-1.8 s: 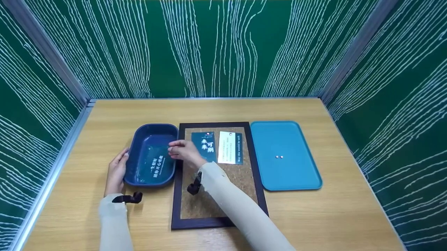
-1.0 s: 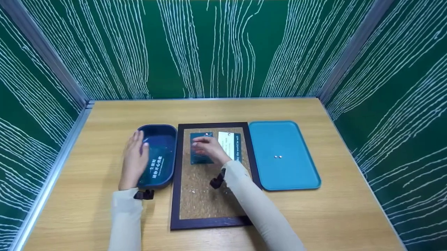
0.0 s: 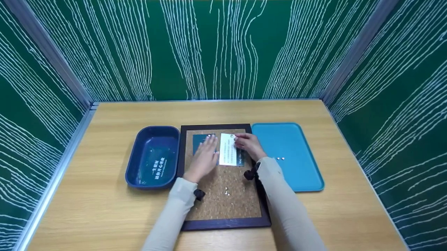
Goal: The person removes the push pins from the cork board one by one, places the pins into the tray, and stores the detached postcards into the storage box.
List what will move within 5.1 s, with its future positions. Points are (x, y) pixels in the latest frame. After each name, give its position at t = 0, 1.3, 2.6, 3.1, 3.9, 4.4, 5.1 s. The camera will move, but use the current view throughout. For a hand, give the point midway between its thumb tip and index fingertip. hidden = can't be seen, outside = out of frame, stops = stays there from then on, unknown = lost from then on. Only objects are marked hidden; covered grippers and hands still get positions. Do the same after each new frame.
left hand: (226, 143) (245, 148) unknown

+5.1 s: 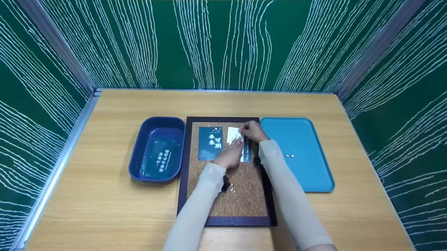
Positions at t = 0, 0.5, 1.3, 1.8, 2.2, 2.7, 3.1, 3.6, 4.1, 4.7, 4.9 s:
small metal push pin: (240, 131) (240, 131) (240, 132) (240, 132) (240, 131) (240, 131) (241, 131) (248, 131) (256, 130) (267, 130) (269, 131)
right hand: (249, 130) (249, 130) (249, 130) (249, 130) (249, 130) (249, 131) (250, 131) (257, 129) (266, 128) (276, 129) (280, 130)

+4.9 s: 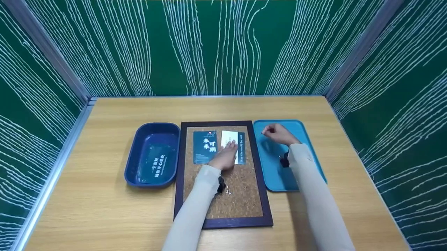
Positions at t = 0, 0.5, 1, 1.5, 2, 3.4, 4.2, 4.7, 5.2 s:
small metal push pin: (262, 132) (270, 135) (275, 136) (278, 137) (280, 137) (282, 142) stops
right hand: (272, 132) (280, 134) (286, 135) (289, 136) (291, 136) (292, 137) (290, 132) (286, 130) (277, 129)

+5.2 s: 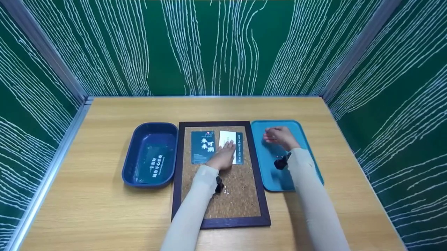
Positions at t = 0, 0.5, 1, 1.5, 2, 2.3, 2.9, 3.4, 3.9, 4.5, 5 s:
right hand: (275, 129) (265, 131) (258, 133) (256, 134) (254, 134) (254, 134) (255, 135) (255, 134) (255, 134) (252, 136) (251, 136)

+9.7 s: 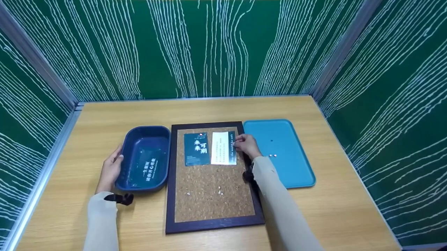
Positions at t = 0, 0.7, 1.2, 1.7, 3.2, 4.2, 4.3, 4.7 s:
white and teal postcard: (223, 148) (223, 148) (224, 148) (224, 147) (221, 143) (206, 139) (204, 139) (193, 141)
right hand: (243, 141) (243, 141) (243, 141) (243, 140) (242, 135) (227, 131) (225, 131) (215, 132)

